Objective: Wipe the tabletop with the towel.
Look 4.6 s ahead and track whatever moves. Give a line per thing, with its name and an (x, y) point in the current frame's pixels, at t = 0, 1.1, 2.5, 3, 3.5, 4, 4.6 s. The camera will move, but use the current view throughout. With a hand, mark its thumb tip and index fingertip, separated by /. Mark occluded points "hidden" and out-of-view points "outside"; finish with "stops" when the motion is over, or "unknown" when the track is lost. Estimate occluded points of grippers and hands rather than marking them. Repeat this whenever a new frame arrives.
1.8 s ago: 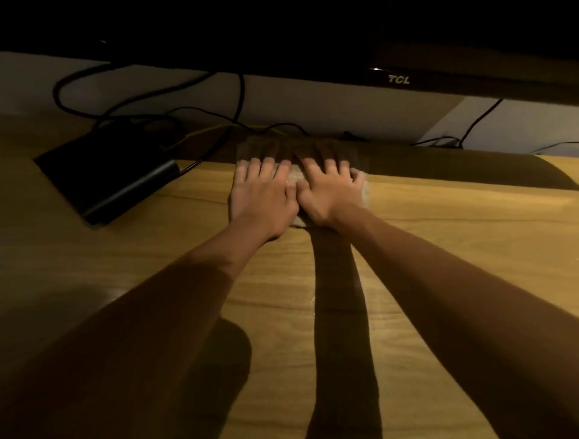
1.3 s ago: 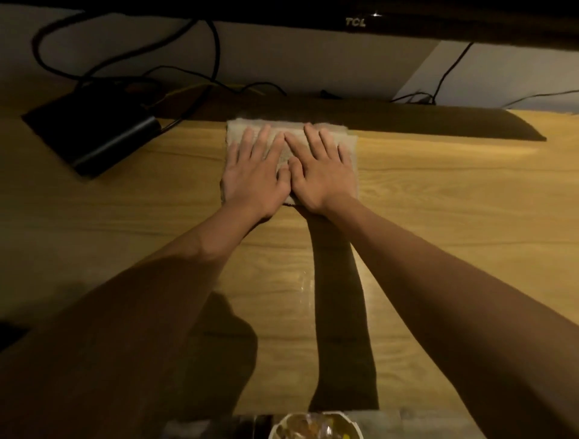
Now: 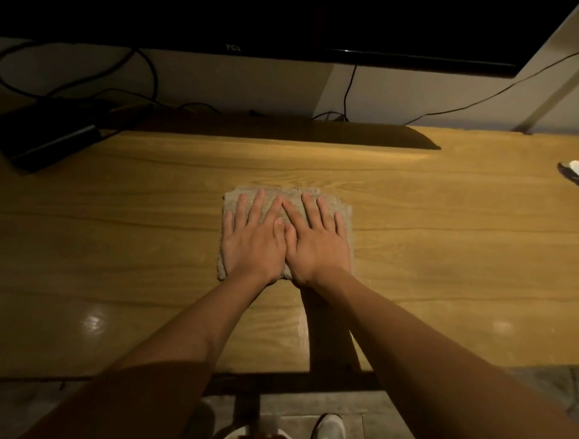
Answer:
folded grey towel: (287, 235) (317, 177) (386, 188) (375, 143) (429, 202) (528, 342) (510, 290)
left hand: (280, 219)/(274, 192) (316, 171)/(307, 149) (388, 174)/(379, 151) (372, 150)/(365, 149) (432, 192)/(426, 170) (536, 336)/(512, 294) (508, 274)/(497, 241)
right hand: (288, 222)/(288, 196) (322, 170)/(314, 151) (394, 177)/(388, 157) (384, 140)/(381, 152) (439, 197)/(432, 177) (535, 338)/(522, 300) (526, 279)/(513, 247)

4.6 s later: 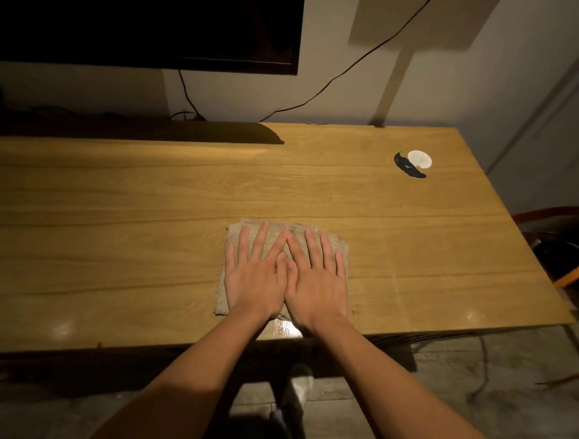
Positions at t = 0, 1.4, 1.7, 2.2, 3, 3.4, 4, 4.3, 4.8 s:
folded grey towel: (284, 271) (319, 177) (355, 250) (386, 294) (366, 159) (363, 146) (421, 259) (436, 281) (427, 209)
left hand: (281, 255)/(281, 226) (318, 168)/(312, 151) (355, 240)/(345, 215) (388, 280)/(376, 250) (368, 144)/(362, 129) (367, 135)/(361, 121) (424, 250)/(415, 226) (445, 267)/(428, 240) (430, 194)/(421, 174)
right hand: (293, 260)/(296, 231) (327, 170)/(323, 154) (365, 243)/(358, 219) (398, 286)/(391, 257) (377, 147)/(372, 134) (375, 136)/(370, 124) (436, 255)/(428, 230) (451, 274)/(444, 246) (442, 197)/(435, 178)

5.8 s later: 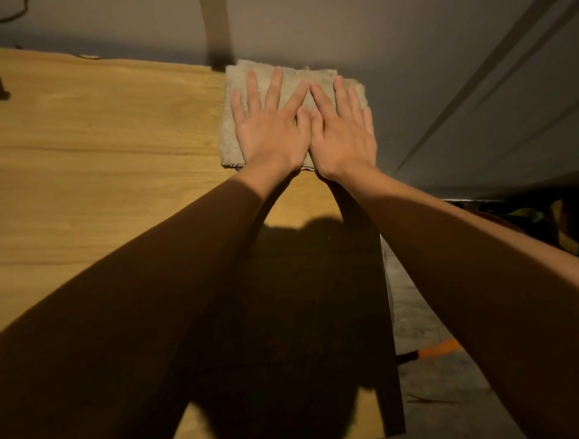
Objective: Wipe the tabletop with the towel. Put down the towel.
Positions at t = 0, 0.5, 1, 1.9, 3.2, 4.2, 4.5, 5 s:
folded grey towel: (297, 118) (314, 207) (330, 350) outside hidden hidden hidden hidden
left hand: (307, 106)/(301, 76) (330, 209)/(326, 171) outside/(326, 334) outside unknown
right hand: (316, 109)/(317, 83) (342, 205)/(339, 167) (325, 398)/(332, 316) outside unknown

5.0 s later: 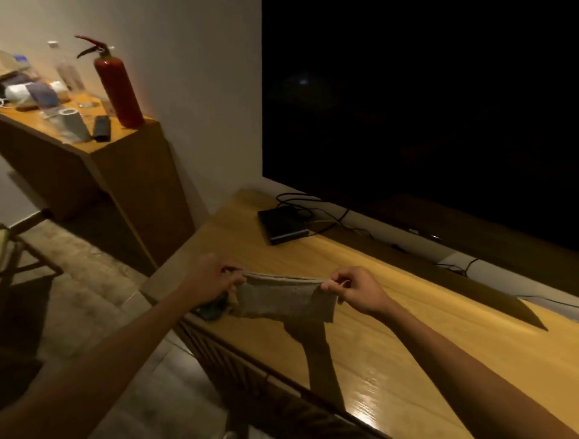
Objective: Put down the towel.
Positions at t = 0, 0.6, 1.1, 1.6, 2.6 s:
folded grey towel: (283, 296) (237, 230) (227, 259) (227, 264) (227, 258)
left hand: (243, 277)/(247, 274) (203, 205)/(208, 203) (183, 275)/(191, 269) (212, 240)/(206, 242) (197, 280)/(191, 286)
right hand: (321, 283)/(324, 287) (268, 229)/(269, 229) (246, 296)/(243, 289) (261, 263)/(270, 262) (222, 302)/(226, 305)

